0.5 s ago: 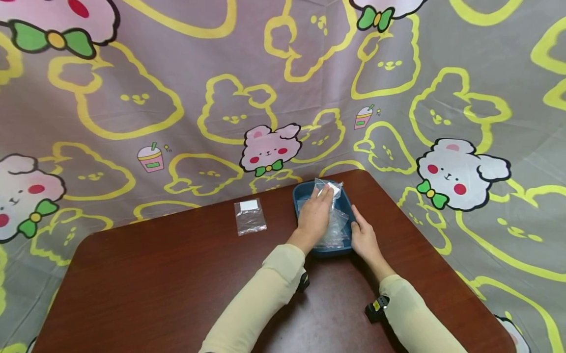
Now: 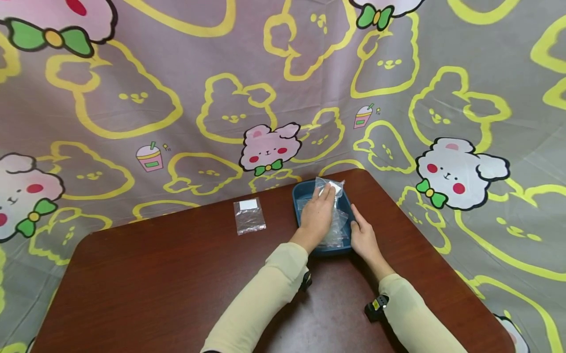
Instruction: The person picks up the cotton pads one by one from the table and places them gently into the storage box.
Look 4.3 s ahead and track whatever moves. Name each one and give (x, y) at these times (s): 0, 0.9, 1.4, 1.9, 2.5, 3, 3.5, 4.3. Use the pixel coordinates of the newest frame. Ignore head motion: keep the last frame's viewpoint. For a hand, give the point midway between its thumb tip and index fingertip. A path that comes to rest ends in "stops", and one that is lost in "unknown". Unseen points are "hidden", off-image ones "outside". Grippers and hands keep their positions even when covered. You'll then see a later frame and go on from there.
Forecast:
cotton pad in clear plastic bag: (329, 190) (323, 217) stops
left hand: (331, 195) (318, 196) (291, 198) (258, 200) (247, 202) (250, 206) (252, 209) (249, 211)

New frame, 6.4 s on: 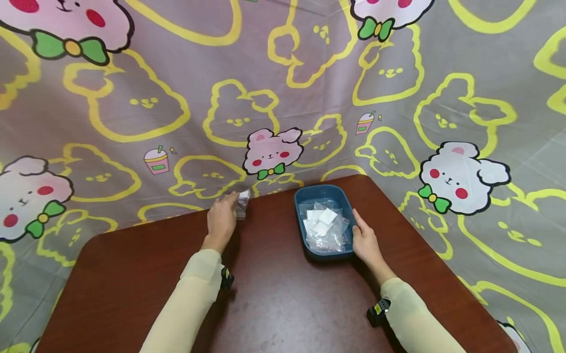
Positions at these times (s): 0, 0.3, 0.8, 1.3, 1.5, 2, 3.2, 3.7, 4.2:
cotton pad in clear plastic bag: (241, 204) (238, 201) (233, 199) (232, 199) (236, 197) (249, 199) (299, 194) (318, 195) hidden
left hand: (236, 198) (232, 194) (225, 191) (226, 190) (229, 192) (243, 192) (293, 187) (313, 187) unknown

